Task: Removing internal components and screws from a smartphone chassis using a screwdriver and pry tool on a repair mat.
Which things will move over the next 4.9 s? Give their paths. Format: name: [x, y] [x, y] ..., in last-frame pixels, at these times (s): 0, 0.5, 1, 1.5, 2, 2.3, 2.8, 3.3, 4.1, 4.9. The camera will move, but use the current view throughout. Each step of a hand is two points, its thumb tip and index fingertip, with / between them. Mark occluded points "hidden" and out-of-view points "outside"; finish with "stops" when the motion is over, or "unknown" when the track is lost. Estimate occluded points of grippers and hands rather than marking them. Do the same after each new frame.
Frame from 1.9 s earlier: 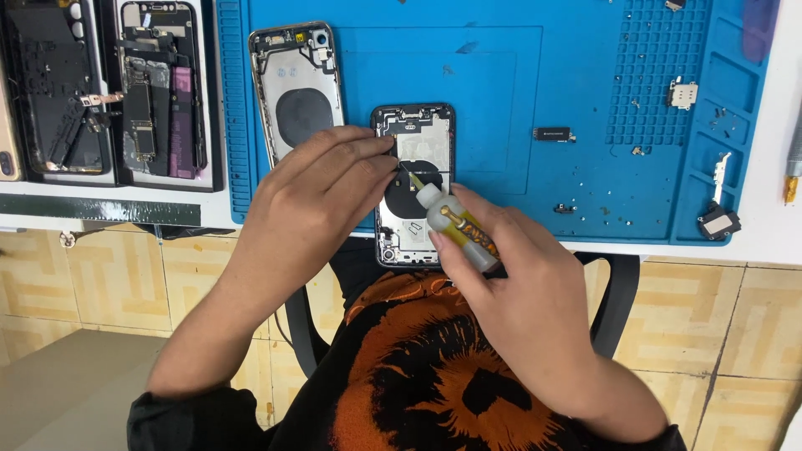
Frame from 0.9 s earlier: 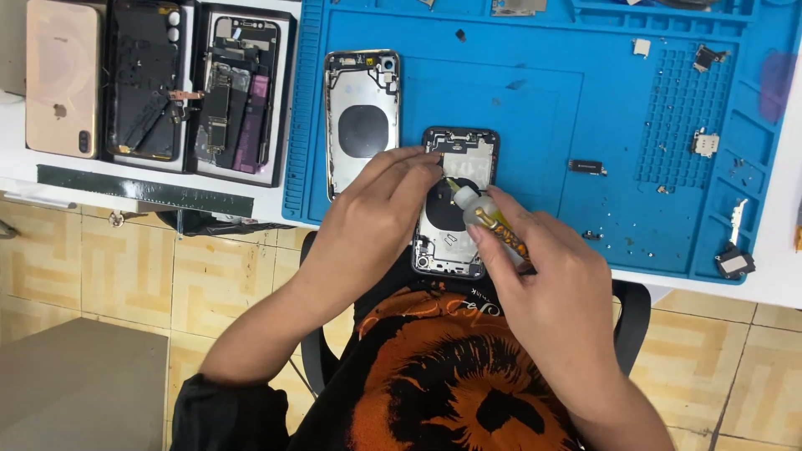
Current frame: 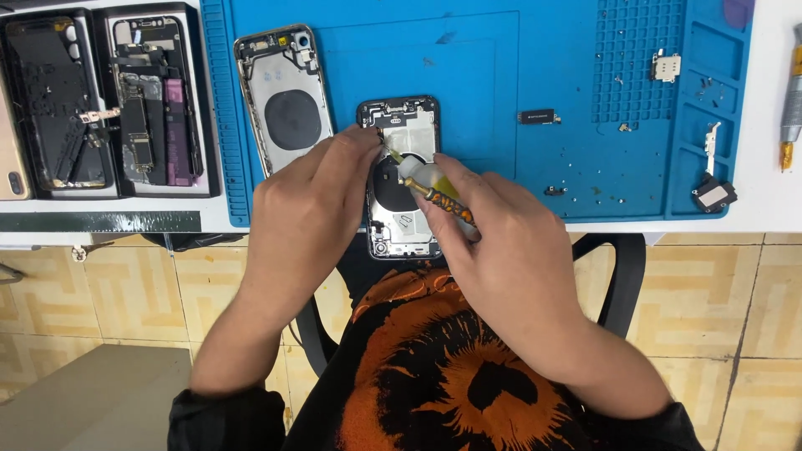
pry tool with orange and black patterned handle: [445, 203] [443, 207] [443, 205] [443, 204] [440, 205] [438, 205] [442, 205] [444, 202] [439, 210] [424, 222]
left hand: [375, 153]/[371, 142] [373, 157]/[378, 132] [373, 153]/[375, 143] [371, 152]/[371, 148] [372, 155]/[368, 148] [378, 151]/[376, 140] [370, 148]/[368, 137] [371, 144]/[366, 138] [372, 137]/[363, 134] [377, 131]/[372, 125]

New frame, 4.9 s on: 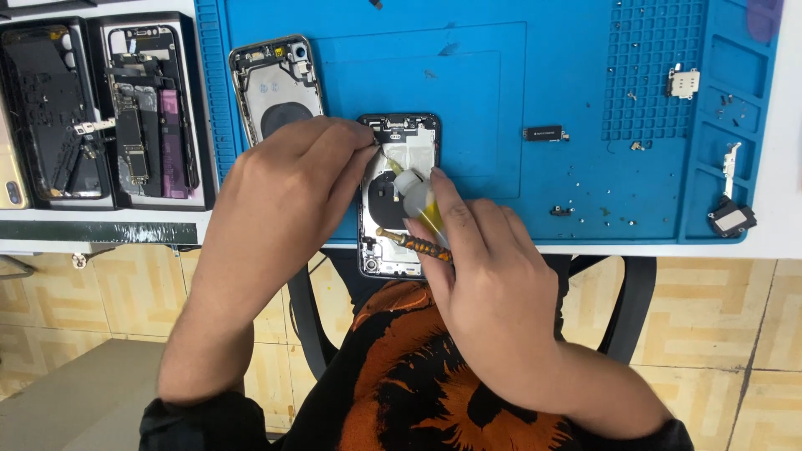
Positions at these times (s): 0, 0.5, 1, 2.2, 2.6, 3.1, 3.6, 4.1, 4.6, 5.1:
small squeeze bottle with yellow label: [424, 207] [425, 198] stops
left hand: [369, 153]/[364, 145] [372, 146]/[381, 127] [380, 149]/[380, 132] [382, 148]/[378, 130] [383, 148]/[378, 130] [384, 153]/[379, 131] [381, 140]/[376, 113] [383, 132]/[385, 112] stops
right hand: [418, 240]/[439, 178] [408, 225]/[439, 163] [409, 218]/[436, 163] [406, 216]/[436, 165] [406, 215]/[436, 163] [407, 211]/[438, 161] stops

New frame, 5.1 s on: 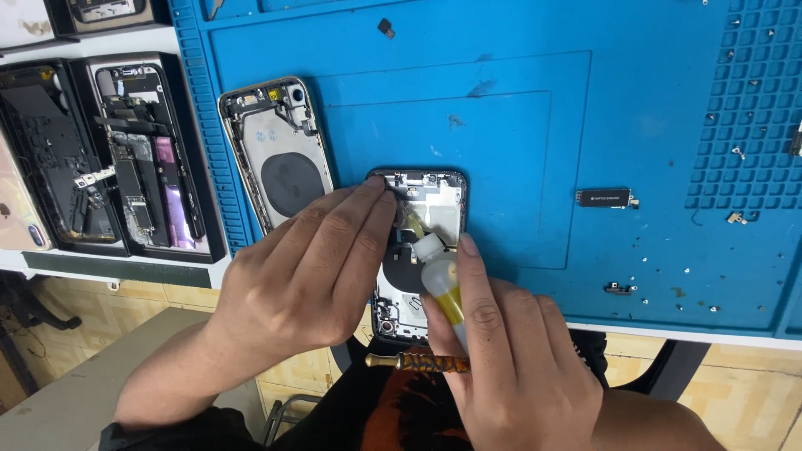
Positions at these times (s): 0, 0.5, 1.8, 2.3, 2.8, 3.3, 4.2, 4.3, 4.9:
small squeeze bottle with yellow label: [442, 283] [443, 282] [445, 282] [445, 283] [447, 282] [447, 280] [459, 293] [471, 289] [499, 342]
pry tool with orange and black patterned handle: [424, 362] [423, 362] [423, 365] [425, 366] [423, 362] [424, 360] [431, 378] [440, 371] [477, 429]
left hand: [387, 207]/[386, 194] [387, 213]/[388, 195] [383, 223]/[386, 194] [383, 218]/[389, 200] [391, 207]/[391, 193] [393, 206]/[397, 190] [394, 211]/[398, 200] [397, 212]/[398, 202] [408, 245]/[403, 220]
right hand: [419, 301]/[464, 246] [419, 302]/[464, 247] [423, 300]/[466, 248] [424, 301]/[468, 248] [424, 295]/[470, 247] [425, 293]/[473, 242] [435, 305]/[482, 255] [443, 303]/[495, 255] [480, 363]/[531, 286]

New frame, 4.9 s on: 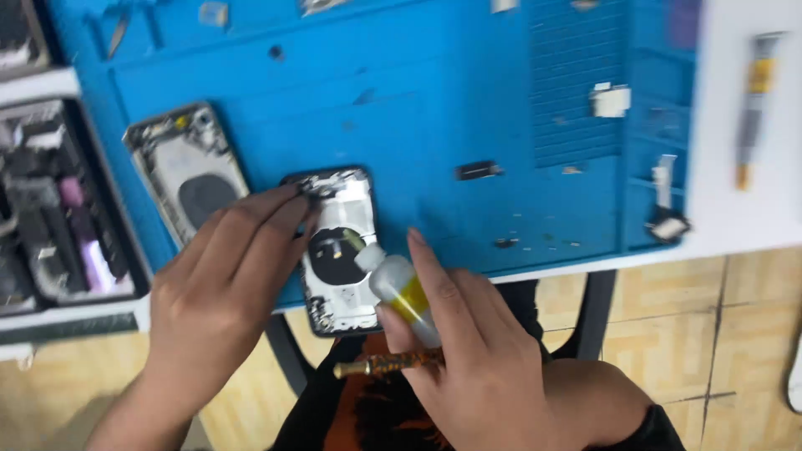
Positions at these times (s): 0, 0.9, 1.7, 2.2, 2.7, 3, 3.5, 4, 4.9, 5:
pry tool with orange and black patterned handle: [393, 363] hidden hidden [432, 182] [392, 281] [353, 269] [329, 240] [331, 239] [347, 270] [349, 273]
left hand: [316, 228]/[307, 206] [253, 260]/[219, 247] [199, 215]/[217, 225] [186, 211]/[223, 214] [187, 207]/[228, 205] [201, 205]/[234, 205] [211, 205]/[237, 206] stops

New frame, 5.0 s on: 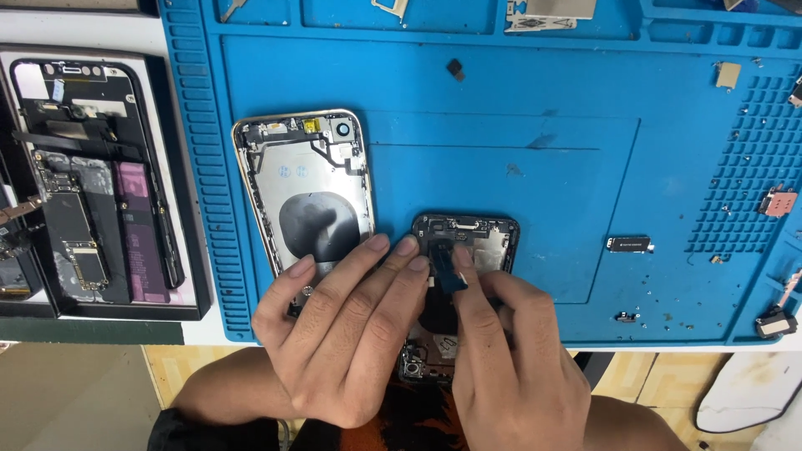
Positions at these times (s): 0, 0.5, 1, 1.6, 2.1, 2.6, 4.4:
pry tool with orange and black patterned handle: [517, 348] [519, 365] [557, 315] [638, 209] [629, 236] [620, 303] [635, 255]
left hand: [412, 274]/[424, 262] [427, 278]/[431, 265] [410, 263]/[424, 268] [382, 275]/[415, 257] [380, 275]/[415, 250] [384, 272]/[417, 251] [386, 272]/[415, 254]
right hand: [476, 288]/[454, 254] [571, 362]/[539, 320] outside [507, 234]/[488, 217] [503, 240]/[476, 218] [507, 297]/[463, 243] [505, 251]/[478, 226]

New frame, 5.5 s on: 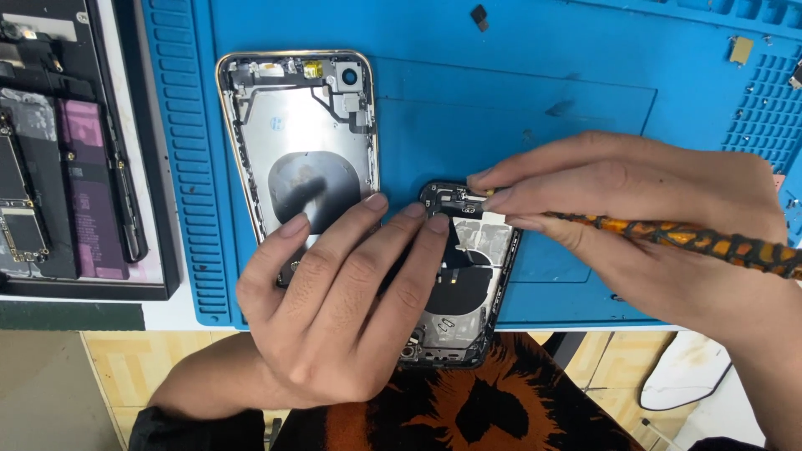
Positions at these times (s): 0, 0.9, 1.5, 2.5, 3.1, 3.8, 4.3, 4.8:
pry tool with orange and black patterned handle: [658, 233] [661, 238] [597, 222] [662, 212] [651, 235] [650, 246] [643, 244] [629, 269]
left hand: [423, 232]/[442, 223] [415, 255]/[443, 232] [379, 324]/[393, 281] [409, 305]/[422, 277] [417, 234]/[433, 223] [418, 236]/[429, 226] [415, 241]/[425, 228] [398, 260]/[427, 239]
right hand: [514, 241]/[487, 201] [504, 256]/[482, 197] [539, 231]/[503, 190] [522, 220]/[506, 201] [526, 236]/[499, 206] [526, 240]/[494, 210] [504, 238]/[484, 208] [481, 240]/[458, 212]

